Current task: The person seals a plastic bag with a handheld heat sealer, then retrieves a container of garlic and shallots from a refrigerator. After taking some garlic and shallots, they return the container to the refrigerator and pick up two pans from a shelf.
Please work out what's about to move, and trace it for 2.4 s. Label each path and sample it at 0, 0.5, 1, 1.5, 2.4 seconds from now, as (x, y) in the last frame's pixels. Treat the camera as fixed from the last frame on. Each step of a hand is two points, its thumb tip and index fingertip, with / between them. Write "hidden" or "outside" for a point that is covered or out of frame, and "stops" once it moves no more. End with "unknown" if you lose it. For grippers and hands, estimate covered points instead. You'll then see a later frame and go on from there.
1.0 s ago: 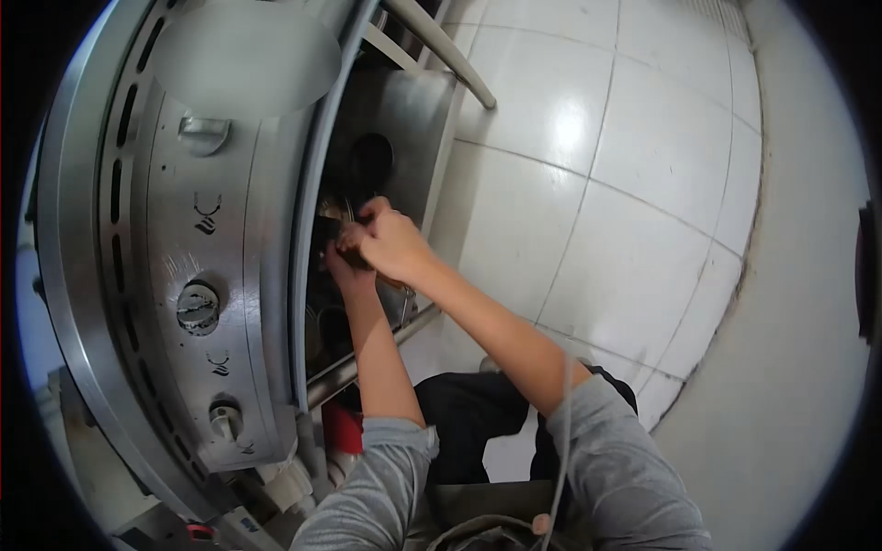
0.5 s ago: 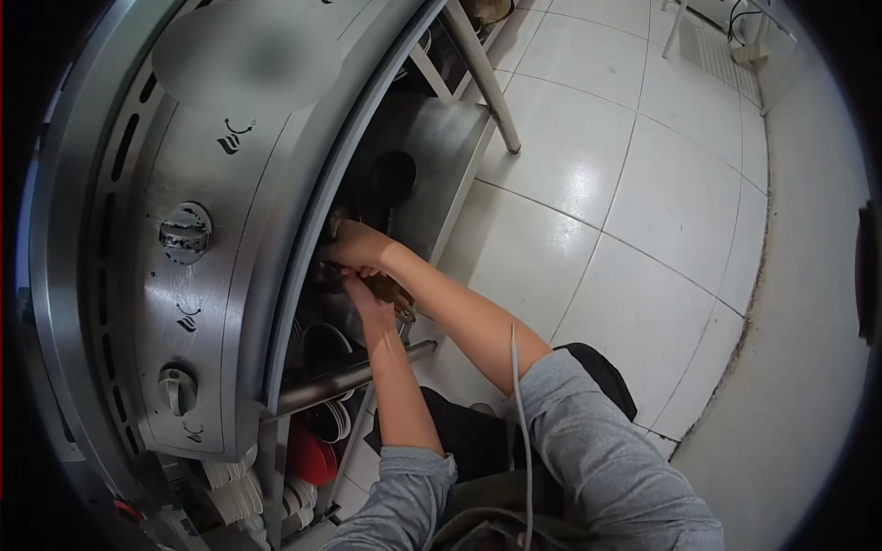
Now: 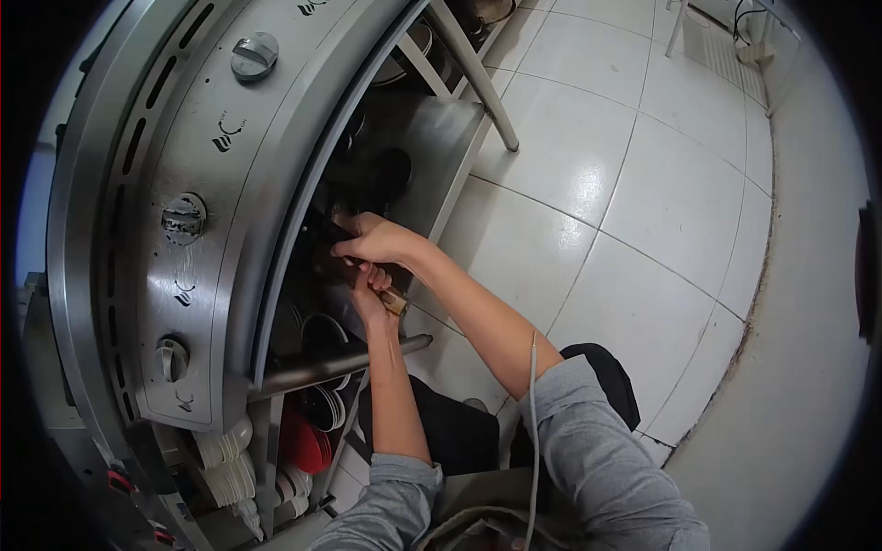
black wok with wooden handle: (320, 262) (327, 236) (340, 250) (419, 310) (383, 272)
black frying pan with black handle: (325, 218) (369, 133) (405, 102) (399, 101) (420, 146)
left hand: (364, 263)/(362, 269) (382, 272)/(376, 276) (421, 351)/(411, 353) (479, 455)/(468, 454) (472, 399)/(464, 403)
right hand: (335, 253)/(350, 255) (401, 257)/(412, 256) (453, 227)/(464, 225) (456, 225)/(468, 223) (537, 322)/(540, 318)

